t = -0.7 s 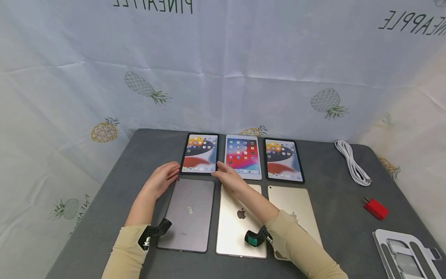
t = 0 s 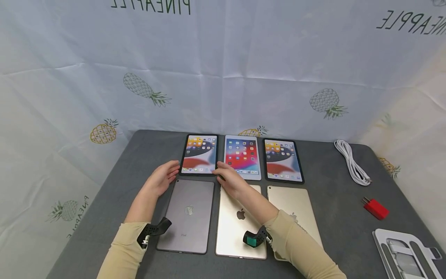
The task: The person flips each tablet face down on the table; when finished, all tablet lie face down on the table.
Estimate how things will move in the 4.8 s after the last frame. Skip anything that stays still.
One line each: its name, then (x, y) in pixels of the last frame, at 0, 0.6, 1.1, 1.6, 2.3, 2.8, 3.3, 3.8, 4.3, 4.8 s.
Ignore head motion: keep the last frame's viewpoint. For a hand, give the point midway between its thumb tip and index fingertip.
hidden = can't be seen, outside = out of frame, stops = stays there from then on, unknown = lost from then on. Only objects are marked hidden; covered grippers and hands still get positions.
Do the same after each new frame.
small gray tablet with black bezel: (199, 154) (199, 154) (196, 152) (194, 148) (201, 141) (210, 142) (212, 143) (215, 148) (211, 152) (206, 154)
left hand: (175, 163) (174, 162) (175, 159) (178, 153) (193, 151) (206, 163) (203, 167) (196, 166) (188, 166) (184, 168)
right hand: (214, 168) (215, 166) (212, 169) (205, 169) (198, 156) (208, 151) (212, 151) (220, 155) (223, 162) (220, 164)

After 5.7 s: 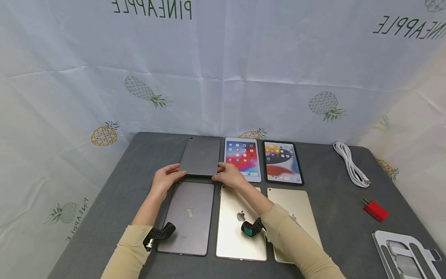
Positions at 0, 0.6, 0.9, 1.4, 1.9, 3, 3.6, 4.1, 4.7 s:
left hand: (179, 169) (178, 172) (177, 172) (178, 172) (182, 171) (217, 174) (225, 175) stops
right hand: (214, 172) (212, 174) (212, 173) (213, 173) (214, 175) (253, 169) (256, 173) (258, 171) (259, 169)

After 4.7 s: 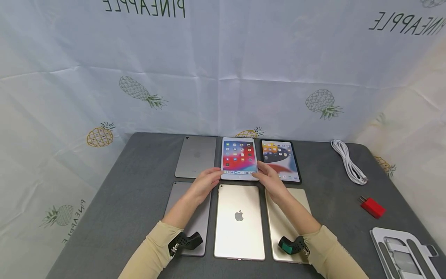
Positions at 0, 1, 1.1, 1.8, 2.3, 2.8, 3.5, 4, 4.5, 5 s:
small gold tablet with white bezel: (240, 158) (235, 158) (235, 157) (230, 152) (233, 150) (235, 150) (236, 148) (249, 151) (244, 155) (242, 158)
left hand: (220, 173) (216, 169) (216, 168) (218, 160) (227, 159) (229, 160) (230, 163) (231, 171) (227, 171) (224, 169)
right hand: (256, 168) (252, 171) (252, 171) (239, 171) (236, 173) (232, 166) (237, 163) (250, 163) (251, 166) (252, 173)

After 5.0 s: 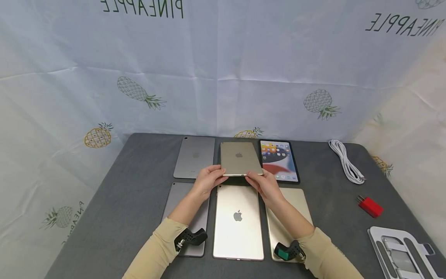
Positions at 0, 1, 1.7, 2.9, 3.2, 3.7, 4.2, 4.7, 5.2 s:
left hand: (222, 170) (220, 176) (220, 180) (236, 179) (248, 182) (261, 180) (267, 177) stops
right hand: (250, 173) (252, 173) (251, 173) (262, 176) (275, 176) (292, 176) (297, 177) (296, 177) (299, 175)

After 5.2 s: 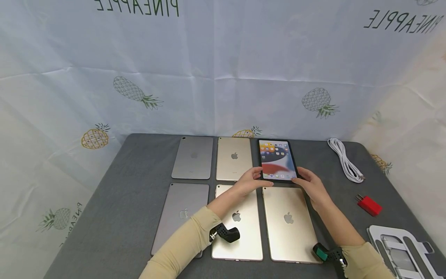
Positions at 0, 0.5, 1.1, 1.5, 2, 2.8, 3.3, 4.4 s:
small dark gray tablet with black bezel: (277, 160) (279, 159) (276, 159) (276, 158) (273, 157) (273, 155) (274, 155) (279, 149)
left hand: (268, 177) (268, 175) (260, 168) (260, 169) (259, 166) (264, 165) (260, 159) (286, 173)
right hand: (298, 174) (301, 172) (300, 171) (298, 172) (293, 174) (274, 171) (276, 170) (282, 159)

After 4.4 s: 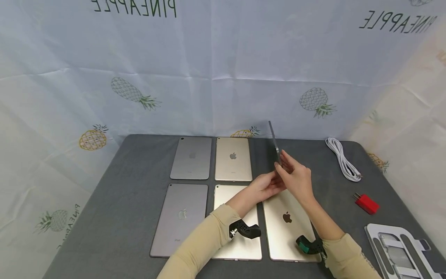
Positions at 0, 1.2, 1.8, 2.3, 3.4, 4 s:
small dark gray tablet with black bezel: (277, 149) (283, 157) (280, 160) (277, 161) stops
left hand: (284, 173) (274, 173) (268, 171) (265, 172) (261, 175) (261, 179)
right hand: (280, 158) (293, 168) (306, 174) (301, 174) (295, 178) (295, 178)

